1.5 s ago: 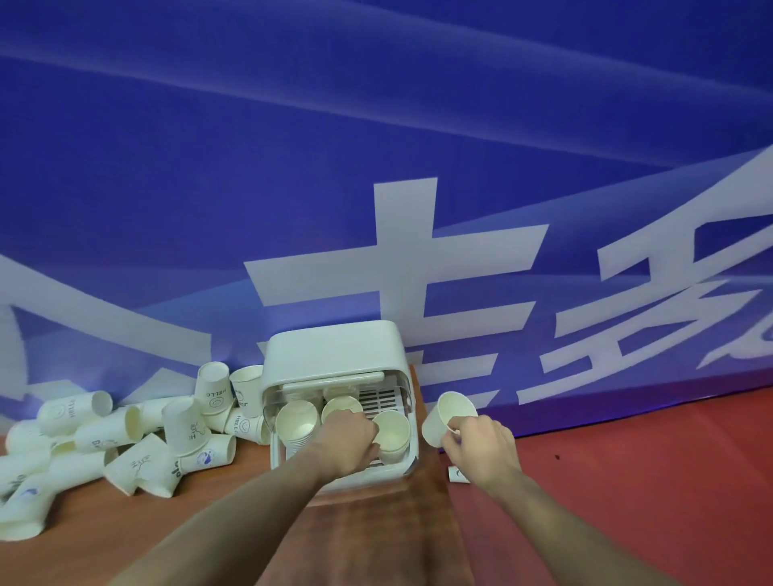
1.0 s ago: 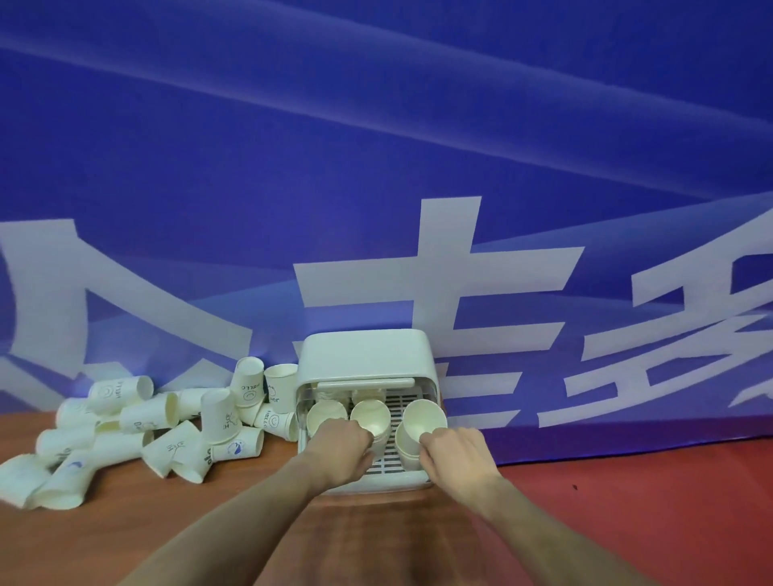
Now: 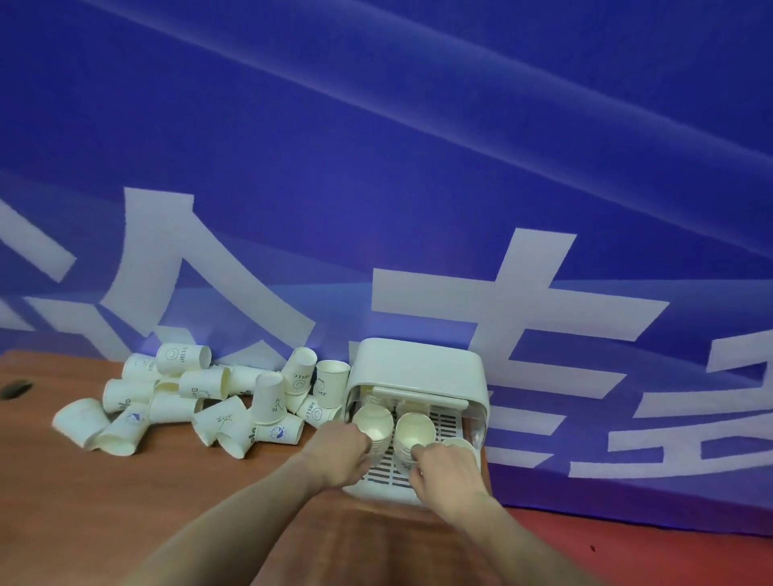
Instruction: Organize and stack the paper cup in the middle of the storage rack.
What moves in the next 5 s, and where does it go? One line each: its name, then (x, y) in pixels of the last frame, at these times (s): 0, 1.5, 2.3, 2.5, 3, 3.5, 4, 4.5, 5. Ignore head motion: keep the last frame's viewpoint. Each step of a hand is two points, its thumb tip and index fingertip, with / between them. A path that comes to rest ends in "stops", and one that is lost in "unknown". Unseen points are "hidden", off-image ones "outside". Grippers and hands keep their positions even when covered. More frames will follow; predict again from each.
white paper cup: (81, 422) (70, 418) (62, 409) (56, 412) (138, 415) (277, 442) (415, 455) (469, 439) (467, 451)
white paper cup with black lettering: (205, 383) (205, 383) (188, 379) (182, 387) (217, 399) (351, 435) (486, 468) (536, 471) (525, 467)
left hand: (371, 454)/(357, 452) (55, 415)/(55, 413) (60, 409)/(48, 419) (55, 407)/(53, 413) (140, 415)/(135, 416) (271, 442)/(264, 447) (413, 462)/(404, 460) (469, 456)/(450, 453) (463, 469)/(446, 463)
right hand: (416, 459)/(419, 458) (195, 385)/(208, 387) (198, 385)/(202, 391) (193, 394)/(201, 398) (223, 407)/(233, 410) (342, 457)/(353, 467) (476, 483)/(484, 492) (536, 479)/(544, 490) (524, 474)/(529, 480)

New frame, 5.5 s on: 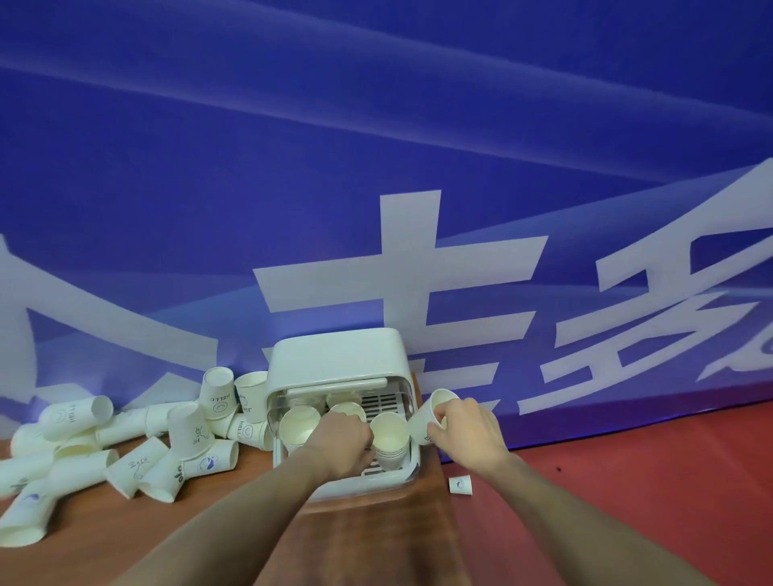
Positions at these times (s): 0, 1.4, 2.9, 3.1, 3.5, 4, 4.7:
white paper cup with black lettering: (431, 416) hidden (387, 423) stops
paper cup with blue logo: (27, 514) (27, 514) (27, 514) (29, 510) (34, 506) (19, 518) (126, 489)
white paper cup with black drawing: (137, 466) (137, 466) (137, 466) (133, 466) (146, 464) (124, 477) (216, 457)
left hand: (372, 446)/(361, 444) (312, 449)/(304, 450) outside outside outside outside (86, 485)/(85, 493)
right hand: (436, 425)/(445, 433) (356, 439)/(364, 441) (82, 482)/(97, 482) (83, 480)/(109, 474) (110, 466)/(122, 470) (114, 461)/(107, 471) (205, 458)/(219, 463)

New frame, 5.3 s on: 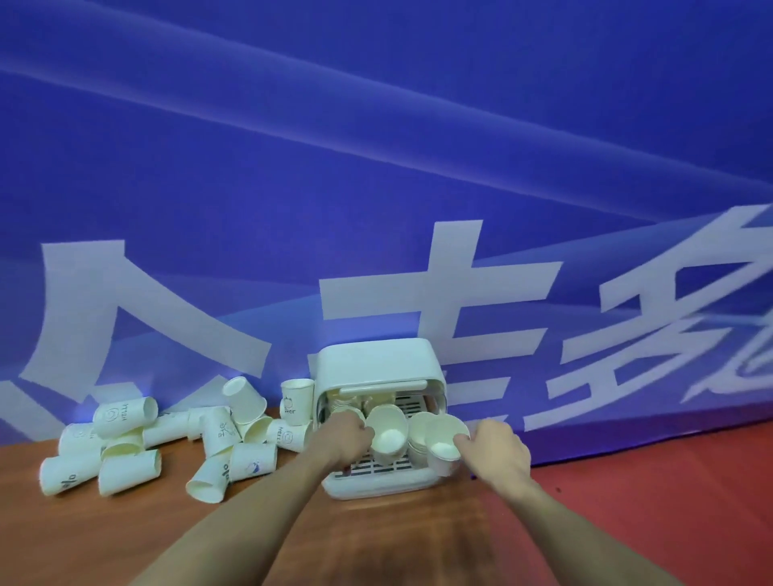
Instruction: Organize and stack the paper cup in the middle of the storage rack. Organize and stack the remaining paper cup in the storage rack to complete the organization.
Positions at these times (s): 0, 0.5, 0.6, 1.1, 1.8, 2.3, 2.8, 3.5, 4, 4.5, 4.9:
paper cup with blue logo: (388, 433) (427, 419) (427, 420) (429, 426) hidden hidden hidden hidden hidden hidden hidden
white paper cup with black drawing: (444, 442) (480, 434) (480, 432) (456, 410) (423, 427) (423, 432) hidden hidden hidden hidden hidden
stack of white paper cups: (420, 445) (420, 445) (420, 445) (420, 445) (420, 445) (426, 440) (424, 424) (417, 419) (416, 420) (411, 405) (411, 405)
left hand: (365, 432)/(356, 448) (406, 416)/(401, 432) (407, 416)/(400, 434) (399, 414)/(389, 432) (396, 444)/(390, 462) (405, 451)/(406, 450) (417, 448)/(424, 442) (412, 417)/(421, 414) (411, 430)/(421, 423) (369, 454)/(383, 470) (271, 426)/(273, 437)
right hand: (464, 438)/(473, 450) (504, 427)/(516, 439) (503, 423)/(514, 437) (480, 405)/(494, 416) (448, 419)/(456, 433) (435, 435)/(442, 445) (430, 436)/(430, 443) (415, 406)/(410, 417) (414, 407)/(412, 416) (393, 458)/(397, 464) (308, 451)/(310, 459)

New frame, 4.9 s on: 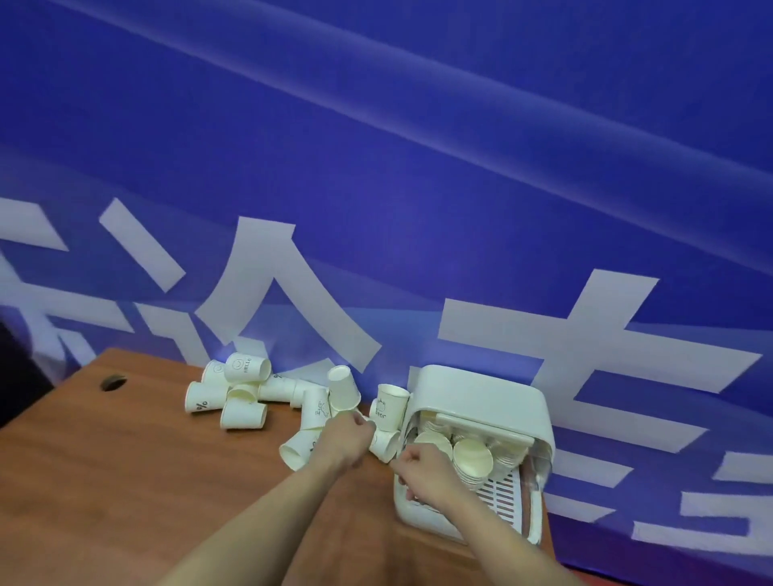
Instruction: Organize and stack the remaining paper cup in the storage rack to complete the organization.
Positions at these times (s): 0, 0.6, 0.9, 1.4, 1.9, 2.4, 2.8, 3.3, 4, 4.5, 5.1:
HELLO smiley paper cup: (343, 388) (343, 388) (345, 387) (348, 394) (348, 392) (350, 450) (393, 478) (481, 492) (507, 499) (503, 503) hidden
paper cup with Deer drawing: (389, 406) (389, 406) (391, 398) (390, 405) (374, 414) (382, 452) (433, 478) (543, 504) (586, 519) (565, 506) (515, 494)
left hand: (369, 427)/(367, 438) (316, 390)/(314, 385) (332, 380)/(323, 375) (355, 373)/(334, 374) (341, 382)/(326, 382) (338, 445)/(335, 433) (373, 470)/(358, 482) (478, 499)/(460, 507) (511, 506)/(500, 512) (508, 513)/(501, 504) (457, 502)/(447, 488)
right hand: (396, 466)/(398, 475) (372, 412)/(373, 411) (375, 399)/(379, 394) (383, 401)/(386, 398) (372, 403)/(373, 410) (378, 443)/(380, 450) (428, 479)/(435, 500) (550, 511)/(553, 528) (599, 523)/(603, 544) (569, 529)/(591, 546) (538, 560)/(539, 547)

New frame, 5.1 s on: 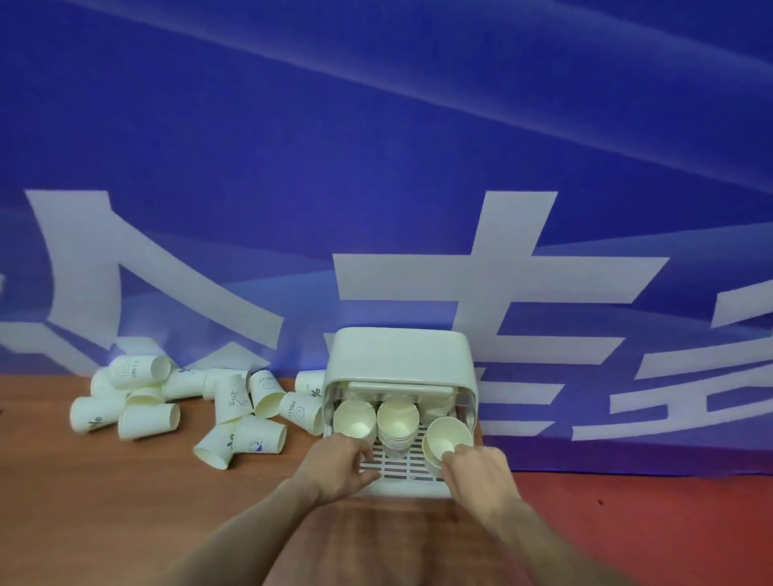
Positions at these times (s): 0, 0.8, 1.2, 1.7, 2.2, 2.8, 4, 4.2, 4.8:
white printed paper cup: (149, 420) (149, 420) (149, 420) (149, 420) (148, 419) (158, 419) (161, 420) (185, 425) (336, 440)
paper cup with animal drawing: (232, 398) (232, 398) (232, 398) (232, 398) (232, 398) (214, 409) (235, 416) (257, 427) (410, 461)
left hand: (381, 470)/(372, 455) (294, 489)/(276, 486) (171, 488)/(171, 484) (97, 455)/(97, 460) (119, 424)/(107, 439) (134, 426)/(124, 439) (132, 427)/(129, 435) (154, 431)/(152, 439) (318, 458)/(322, 450)
right hand: (467, 506)/(466, 495) (346, 469)/(367, 476) (251, 468)/(276, 472) (214, 433)/(226, 433) (244, 427)/(238, 395) (223, 439)/(226, 423) (237, 415)/(244, 433) (260, 433)/(267, 452) (421, 469)/(429, 502)

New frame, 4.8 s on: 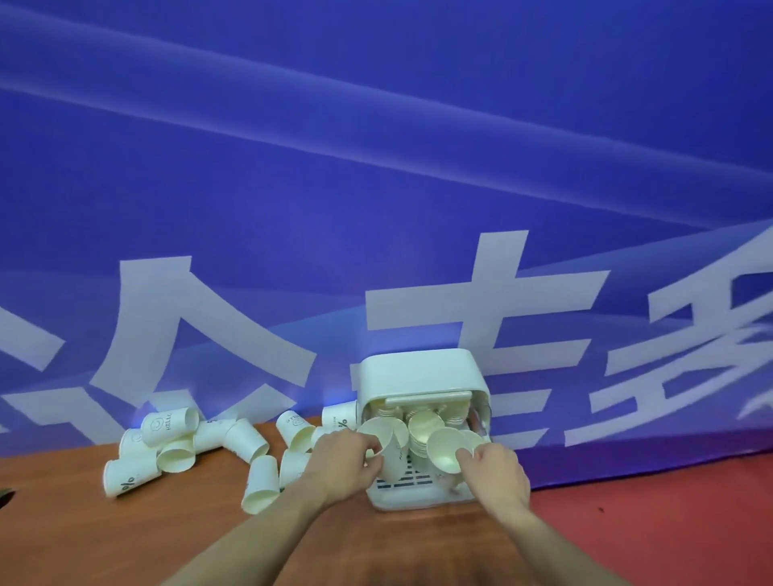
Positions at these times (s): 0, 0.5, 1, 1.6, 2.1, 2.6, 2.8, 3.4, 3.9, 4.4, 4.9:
white printed paper cup: (385, 446) (459, 425) (468, 441) hidden hidden hidden hidden hidden hidden hidden hidden
paper cup with animal drawing: (451, 453) (526, 447) (526, 449) (473, 435) (468, 448) stops
paper cup with percent sign: (261, 485) (261, 485) (261, 485) (261, 485) (261, 485) (261, 485) (261, 485) (261, 485) (263, 481) (256, 485) (280, 454)
paper cup with blue logo: (294, 469) (294, 469) (294, 469) (294, 469) (294, 469) (294, 469) (294, 469) (294, 469) (291, 472) (290, 457) (319, 436)
left hand: (382, 454)/(380, 452) (463, 434)/(453, 440) (472, 450)/(461, 453) (447, 450)/(439, 449) (424, 463)/(415, 464) (381, 462)/(369, 461) (333, 464)/(325, 463) (229, 490)/(222, 501) (245, 495)/(233, 501) (233, 480)/(228, 491) (257, 453)/(245, 470)
right hand: (465, 452)/(477, 476) (548, 445)/(562, 468) (547, 446)/(561, 465) (495, 433)/(516, 445) (491, 437)/(507, 454) (453, 436)/(469, 453) (401, 442)/(418, 456) (307, 458)/(316, 465) (293, 464)/(271, 448) (287, 456)/(292, 453) (312, 443)/(325, 446)

